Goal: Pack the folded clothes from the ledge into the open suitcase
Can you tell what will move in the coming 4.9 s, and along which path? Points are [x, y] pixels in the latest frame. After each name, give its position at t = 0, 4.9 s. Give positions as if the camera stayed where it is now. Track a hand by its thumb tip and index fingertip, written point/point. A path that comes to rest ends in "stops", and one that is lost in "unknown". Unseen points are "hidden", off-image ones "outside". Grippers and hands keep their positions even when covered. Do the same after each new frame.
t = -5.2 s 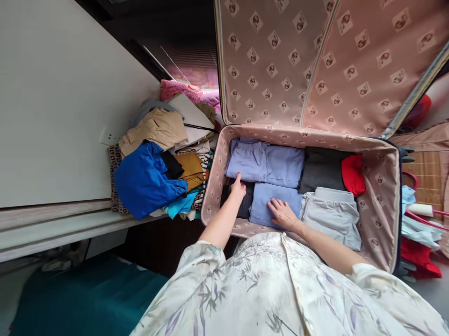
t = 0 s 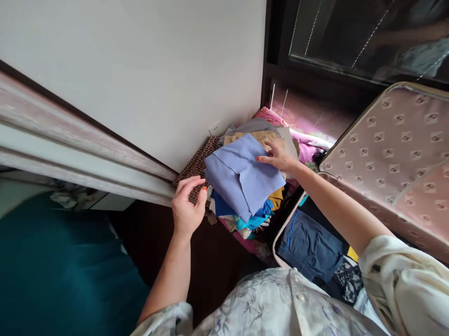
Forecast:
folded light blue garment: [243, 174] [252, 177]
right hand: [257, 159]/[261, 142] outside

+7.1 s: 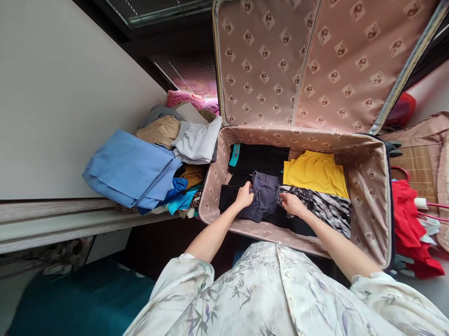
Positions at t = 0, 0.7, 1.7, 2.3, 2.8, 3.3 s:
navy shorts with blue stripe: [261, 196] [258, 165] [241, 108] stops
black garment with teal band: [258, 159] [283, 161] [270, 129] stops
black and white patterned garment: [317, 209] [317, 209] [317, 209] [304, 206] [311, 178] [327, 173]
left hand: [250, 194]/[253, 188] [245, 156]/[237, 155] [234, 125]/[222, 114] [296, 209]/[302, 192] [297, 176]/[287, 165] [304, 176]/[295, 160]
right hand: [284, 202]/[279, 196] [298, 213]/[295, 208] [309, 201]/[307, 196] [325, 210]/[320, 208] [326, 181]/[339, 174] [334, 178]/[333, 169]

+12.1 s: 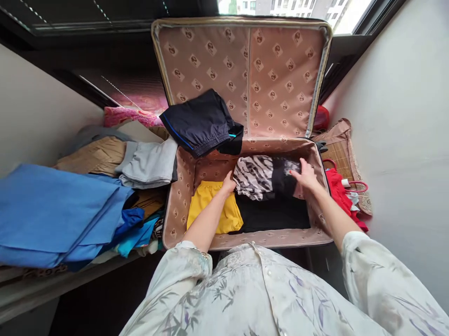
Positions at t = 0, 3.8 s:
navy shorts with blue stripe: [199, 122] [212, 175]
black and white patterned garment: [265, 177] [252, 173]
left hand: [243, 181]/[238, 173] [191, 174]/[185, 161]

